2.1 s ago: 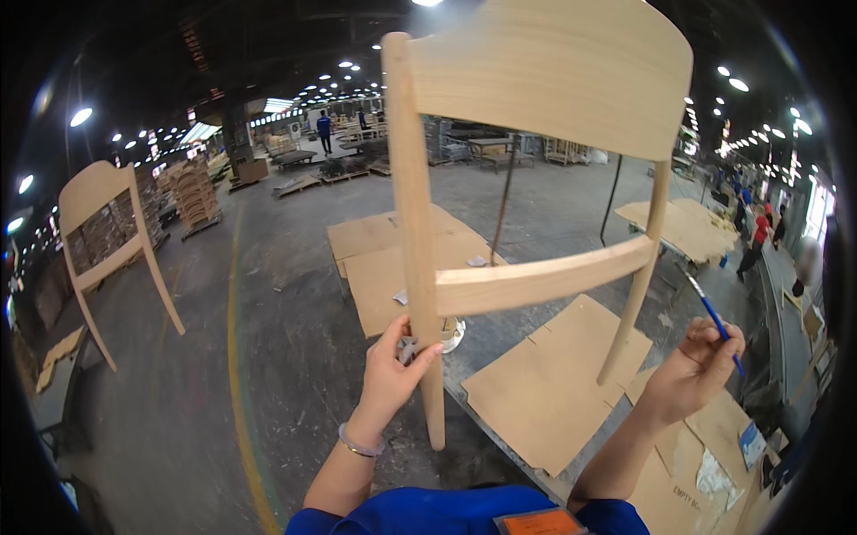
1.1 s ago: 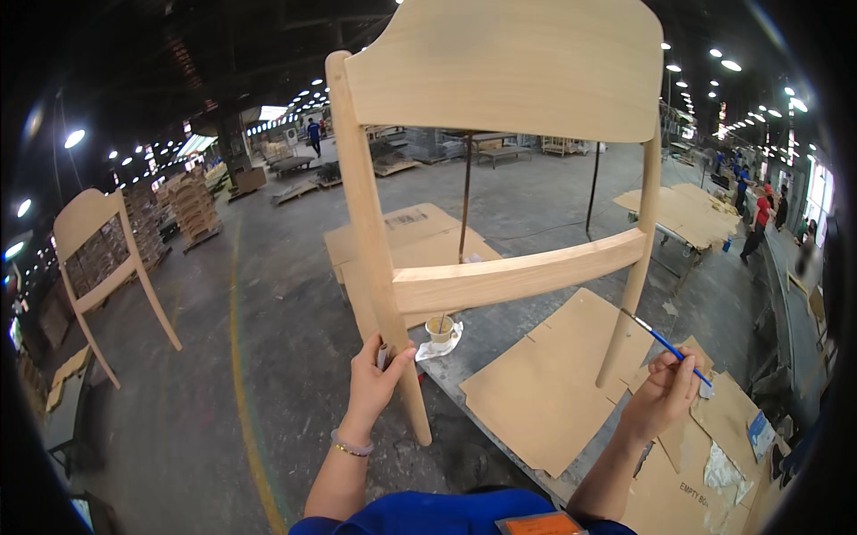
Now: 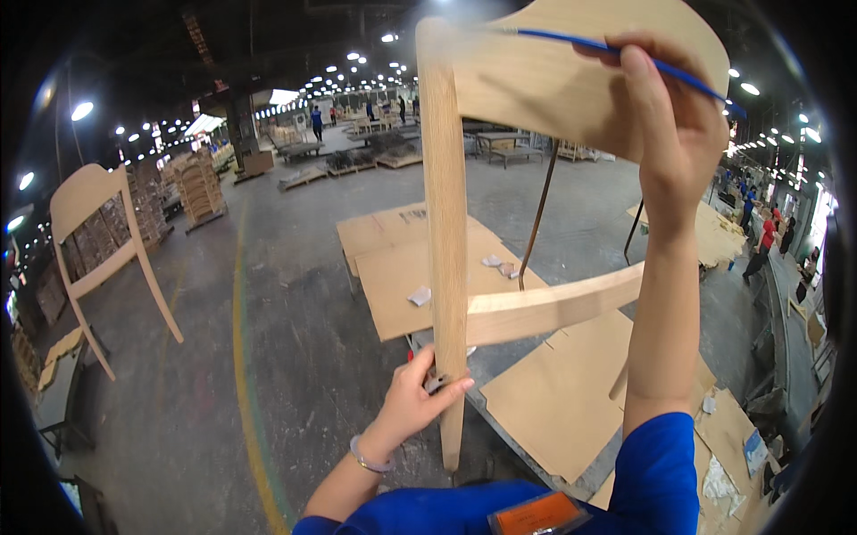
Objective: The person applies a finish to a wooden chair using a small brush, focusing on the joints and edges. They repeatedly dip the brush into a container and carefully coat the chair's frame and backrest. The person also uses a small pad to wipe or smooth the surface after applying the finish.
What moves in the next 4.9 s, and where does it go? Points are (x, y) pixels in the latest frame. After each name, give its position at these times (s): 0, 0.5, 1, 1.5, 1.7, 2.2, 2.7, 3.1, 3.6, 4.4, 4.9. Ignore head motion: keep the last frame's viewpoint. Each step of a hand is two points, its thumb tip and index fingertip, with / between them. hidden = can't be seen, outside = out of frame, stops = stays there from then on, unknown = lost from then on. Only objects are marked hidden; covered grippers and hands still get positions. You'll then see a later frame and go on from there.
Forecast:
wooden chair back frame: (560, 306) (541, 300) (543, 297) (545, 299) (542, 299) (540, 295) (515, 288) (544, 275) (545, 270) (531, 265) (542, 260)
small blue paintbrush: (609, 49) (552, 56) (546, 56) (533, 64) (533, 64) (527, 62) (577, 208) (590, 356) (523, 393) (441, 362) (448, 349)
small folded gray sanding pad: (433, 383) (418, 368) (422, 364) (426, 362) (425, 362) (422, 359) (389, 355) (349, 343) (391, 373) (326, 156) (362, 93)
left hand: (469, 383)/(459, 353) (454, 369)/(445, 342) (457, 368)/(448, 339) (460, 368)/(453, 333) (459, 368)/(453, 335) (456, 367)/(449, 330) (425, 362)/(420, 333) (369, 346)/(368, 308) (386, 383)/(426, 340) (320, 141)/(348, 141) (358, 94)/(364, 92)
right hand: (636, 62)/(618, 43) (567, 61)/(556, 48) (558, 61)/(550, 49) (541, 65)/(535, 59) (541, 65)/(534, 55) (537, 65)/(531, 58) (648, 215)/(606, 197) (581, 361)/(571, 352) (504, 393)/(505, 368) (410, 371)/(433, 355) (422, 359)/(443, 343)

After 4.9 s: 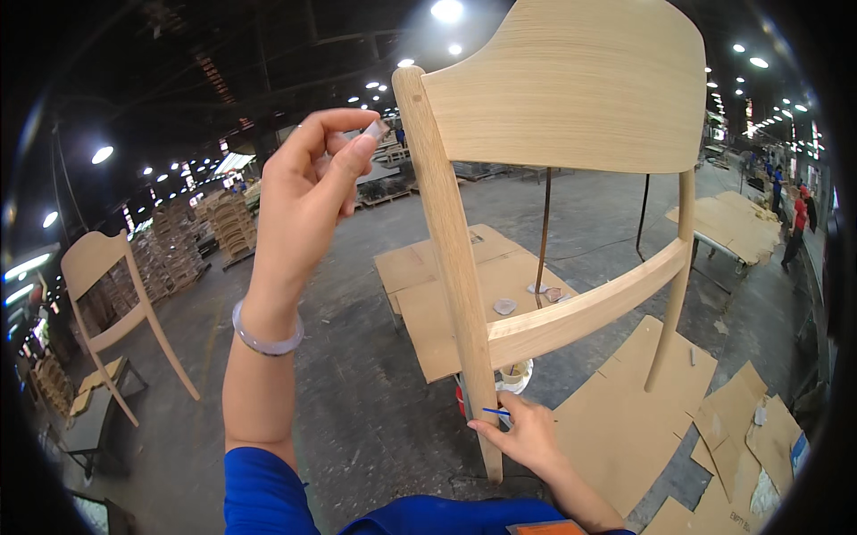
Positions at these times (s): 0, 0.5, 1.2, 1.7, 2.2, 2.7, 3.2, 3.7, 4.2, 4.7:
wooden chair back frame: (600, 306) (610, 301) (599, 301) (595, 302) (595, 303) (596, 300) (589, 297) (584, 295) (583, 290) (579, 289)
small folded gray sanding pad: (371, 134) (410, 101) (369, 123) (368, 109) (367, 123) (374, 128) (369, 122) (366, 125) (365, 139) (366, 131)
left hand: (365, 136)/(375, 132) (413, 100)/(400, 107) (421, 112)/(397, 119) (411, 103)/(387, 110) (408, 112)/(385, 118) (408, 115)/(388, 119) (403, 111)/(382, 116) (399, 112)/(379, 116) (397, 124)/(378, 128) (397, 116)/(377, 123)

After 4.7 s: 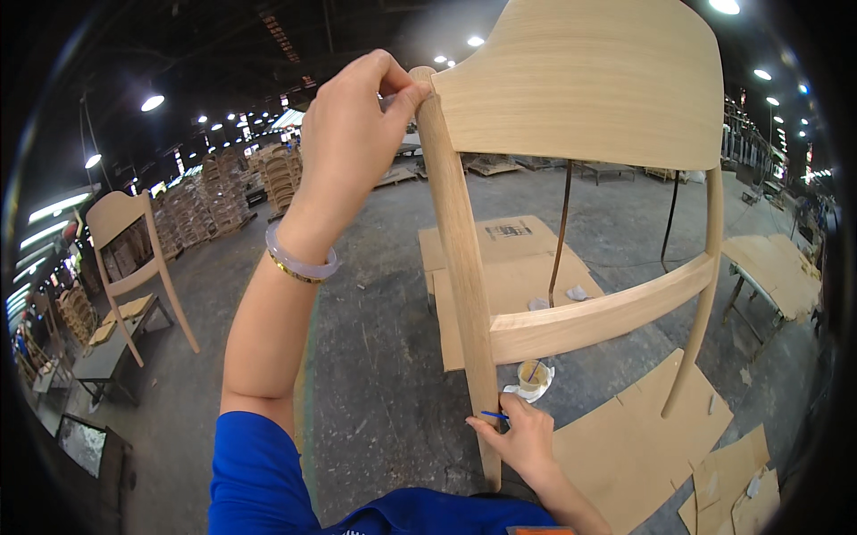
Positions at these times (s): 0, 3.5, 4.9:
small blue paintbrush: (498, 416) outside outside
right hand: (470, 422)/(497, 407) outside outside

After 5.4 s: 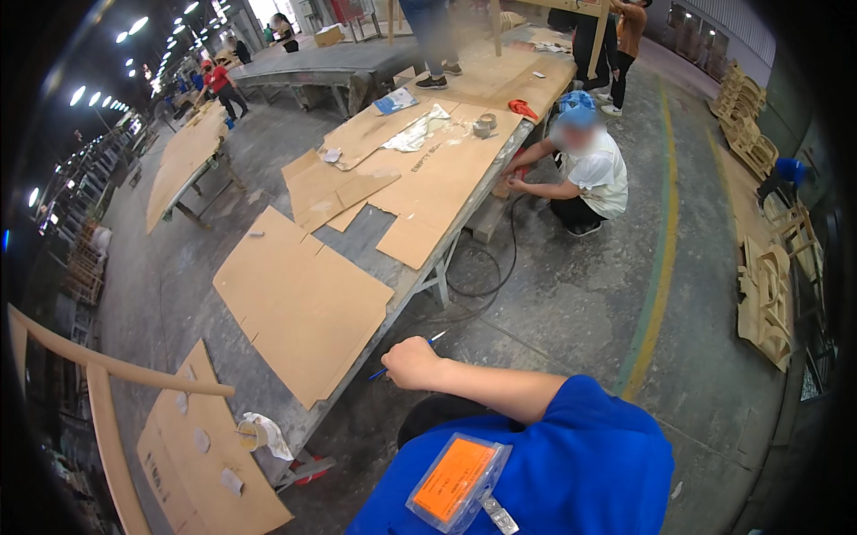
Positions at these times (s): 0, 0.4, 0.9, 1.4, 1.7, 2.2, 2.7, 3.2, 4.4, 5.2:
wooden chair back frame: hidden hidden (129, 477) (141, 485) (140, 494) (151, 514) (106, 488) (96, 462) (119, 495) (125, 498)
small blue paintbrush: (407, 356) (410, 357) (312, 344) (146, 338) (148, 360) (171, 384) (123, 264) (48, 184) (28, 267) (26, 275)
small folded gray sanding pad: hidden hidden hidden hidden hidden (141, 520) (127, 420) (121, 398) (130, 411) (133, 413)
right hand: (393, 376)/(399, 370) (395, 376)/(401, 371) (305, 359)/(310, 353) (143, 351)/(142, 343) (145, 380)/(140, 373) (180, 419)/(177, 403) (112, 286)/(112, 294) (60, 162)/(45, 164) (24, 262)/(24, 268) unknown

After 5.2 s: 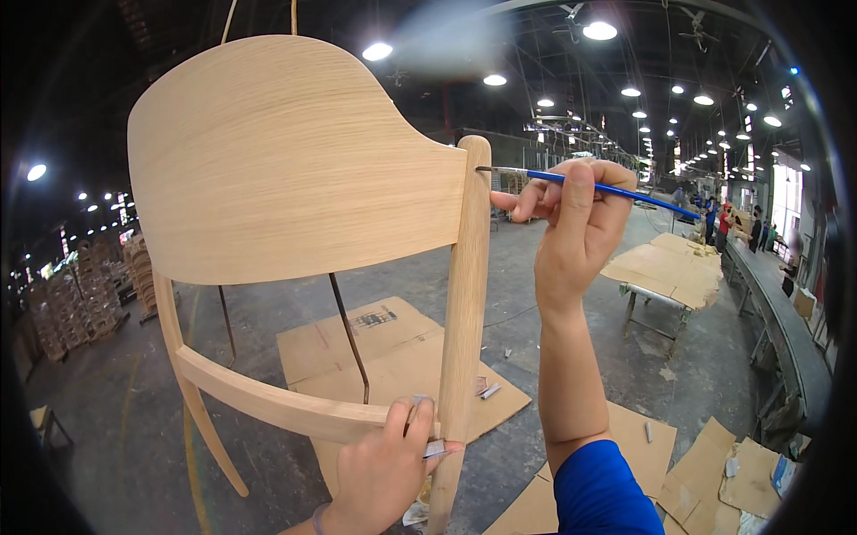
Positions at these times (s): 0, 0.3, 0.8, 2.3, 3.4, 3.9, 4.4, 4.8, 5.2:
wooden chair back frame: (292, 412) (292, 406) (289, 402) (282, 398) (279, 398) (279, 398) (276, 399) stops
small blue paintbrush: (589, 186) (585, 175) (567, 172) (542, 171) (529, 172) (526, 178) (521, 175) (510, 179) (513, 181)
small folded gray sanding pad: (433, 448) (434, 438) (428, 434) (415, 428) (407, 425) (407, 425) (404, 426) stops
left hand: (460, 452)/(424, 408) (461, 443)/(423, 399) (453, 438)/(416, 395) (433, 433)/(401, 390) (426, 429)/(392, 390) (426, 429)/(391, 390) (425, 429)/(389, 390) stops
right hand: (580, 172)/(574, 171) (574, 159)/(568, 159) (559, 158)/(548, 159) (531, 159)/(526, 157) (515, 158)/(514, 158) (511, 166)/(505, 167) (510, 164)/(506, 164) (496, 168)/(495, 167) (500, 167)/(499, 167)

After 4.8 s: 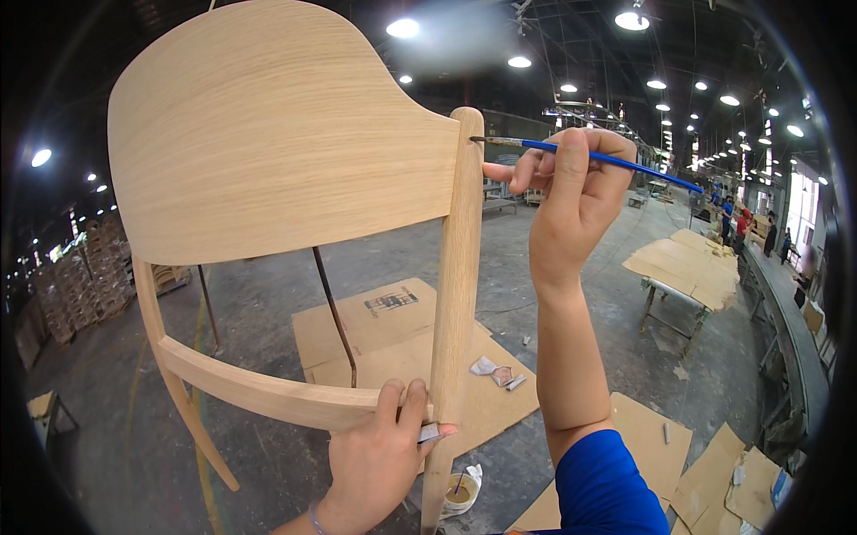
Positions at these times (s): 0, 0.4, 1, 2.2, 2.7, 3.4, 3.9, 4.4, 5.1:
wooden chair back frame: (281, 399) (280, 401) hidden (266, 398) (262, 398) (258, 398) (253, 395) stops
small blue paintbrush: (587, 154) (592, 156) (583, 147) (553, 137) (545, 137) (540, 136) (526, 136) (518, 132) (506, 136)
small folded gray sanding pad: (427, 432) (428, 435) hidden (412, 430) (407, 430) (400, 430) (394, 425) (389, 424) (383, 422)
right hand: (573, 138)/(568, 139) (579, 137)/(574, 138) (570, 133)/(562, 133) (534, 114)/(537, 120) (525, 119)/(522, 124) (524, 117)/(520, 125) (509, 118)/(504, 125) (499, 114)/(497, 119) (485, 118)/(486, 123)

